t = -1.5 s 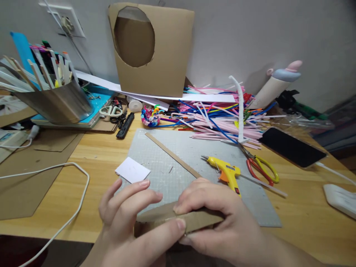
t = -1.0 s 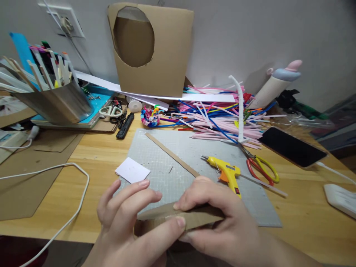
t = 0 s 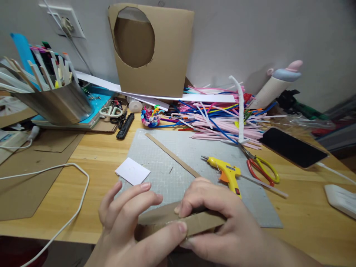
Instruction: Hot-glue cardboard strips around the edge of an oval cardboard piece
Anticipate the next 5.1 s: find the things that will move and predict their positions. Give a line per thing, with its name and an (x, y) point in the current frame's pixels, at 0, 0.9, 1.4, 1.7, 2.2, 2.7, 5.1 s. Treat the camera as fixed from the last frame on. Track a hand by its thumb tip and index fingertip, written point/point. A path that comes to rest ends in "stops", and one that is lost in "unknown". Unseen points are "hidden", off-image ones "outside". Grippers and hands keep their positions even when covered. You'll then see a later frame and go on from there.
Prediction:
left hand: (151, 222)/(177, 232) (154, 222)/(177, 232) (156, 222)/(180, 230) (159, 220)/(184, 225) (159, 221)/(183, 223) (171, 249)/(181, 215) (118, 196)/(119, 192)
right hand: (175, 237)/(183, 228) (175, 236)/(182, 228) (180, 225)/(184, 225) (191, 213)/(184, 220) (193, 217)/(183, 222) (190, 217)/(185, 224) (191, 218)/(186, 227)

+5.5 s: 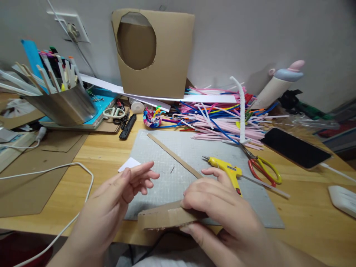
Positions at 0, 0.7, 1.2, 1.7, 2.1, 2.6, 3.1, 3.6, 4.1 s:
oval cardboard piece with strip rim: (177, 216) (176, 221) (176, 226) (176, 225) (176, 225) (177, 224) (177, 223) (176, 222) (175, 221)
left hand: (134, 169)/(150, 166) (157, 208)/(157, 201) (165, 229)/(157, 218) (167, 214)/(163, 222) (168, 224)/(163, 209) (153, 209)/(154, 230) (156, 200)/(151, 216) (152, 189)/(141, 216) (166, 219)/(163, 210)
right hand: (190, 213)/(187, 219) (186, 222)/(182, 226) (175, 226)/(177, 228) (175, 225)/(179, 230) (179, 224)/(178, 229) (181, 220)/(178, 228) (186, 218)/(181, 226) (188, 219)/(183, 225) (188, 221)/(182, 226)

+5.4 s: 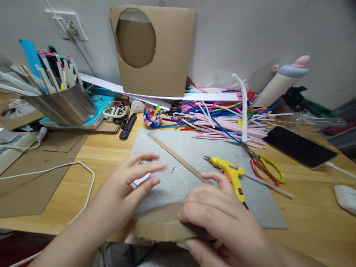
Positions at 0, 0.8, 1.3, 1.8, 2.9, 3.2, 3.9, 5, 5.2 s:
oval cardboard piece with strip rim: (175, 226) (175, 228) (178, 213) (178, 208) (179, 203) (179, 204) (179, 204) (180, 211) (181, 213)
left hand: (157, 177)/(159, 180) (175, 202)/(165, 214) (154, 162)/(150, 170) (163, 224)/(155, 203) (152, 220)/(150, 219) (133, 215)/(139, 225) (148, 206)/(141, 211) (163, 219)/(172, 215) (165, 216)/(181, 213)
right hand: (186, 225)/(184, 229) (183, 226)/(181, 230) (191, 214)/(190, 219) (192, 207)/(188, 211) (194, 203)/(193, 204) (194, 206)/(192, 205) (193, 206)/(192, 205) (190, 213)/(188, 216) (189, 212)/(188, 219)

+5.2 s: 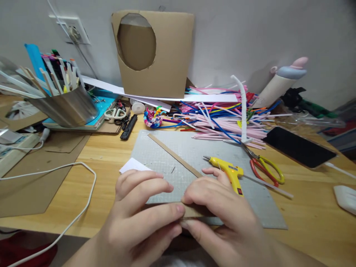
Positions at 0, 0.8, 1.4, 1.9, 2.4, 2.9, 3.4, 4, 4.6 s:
oval cardboard piece with strip rim: (180, 211) (181, 213) (179, 203) (177, 202) (175, 205) (176, 204) (174, 207) stops
left hand: (165, 214)/(180, 211) (157, 221)/(186, 217) (170, 205)/(172, 206) (174, 211)/(170, 218) (165, 239)/(159, 224) (172, 207)/(179, 214) (132, 229)/(134, 233) (161, 212)/(174, 219) (153, 208)/(153, 219)
right hand: (188, 210)/(187, 216) (185, 213)/(186, 220) (178, 204)/(173, 202) (176, 207)/(175, 203) (178, 209)/(176, 207) (177, 208)/(175, 206) (180, 210)/(176, 208) stops

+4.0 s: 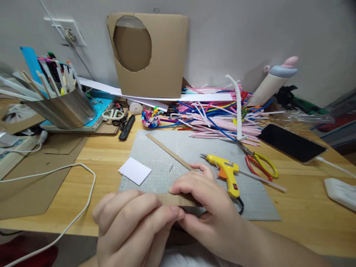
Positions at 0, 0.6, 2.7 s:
oval cardboard piece with strip rim: (172, 200) (170, 202) (180, 220)
left hand: (158, 207)/(170, 212) (150, 203)/(150, 214) (160, 223)/(171, 231)
right hand: (177, 204)/(172, 202) (178, 205)/(174, 203) (174, 241)/(178, 225)

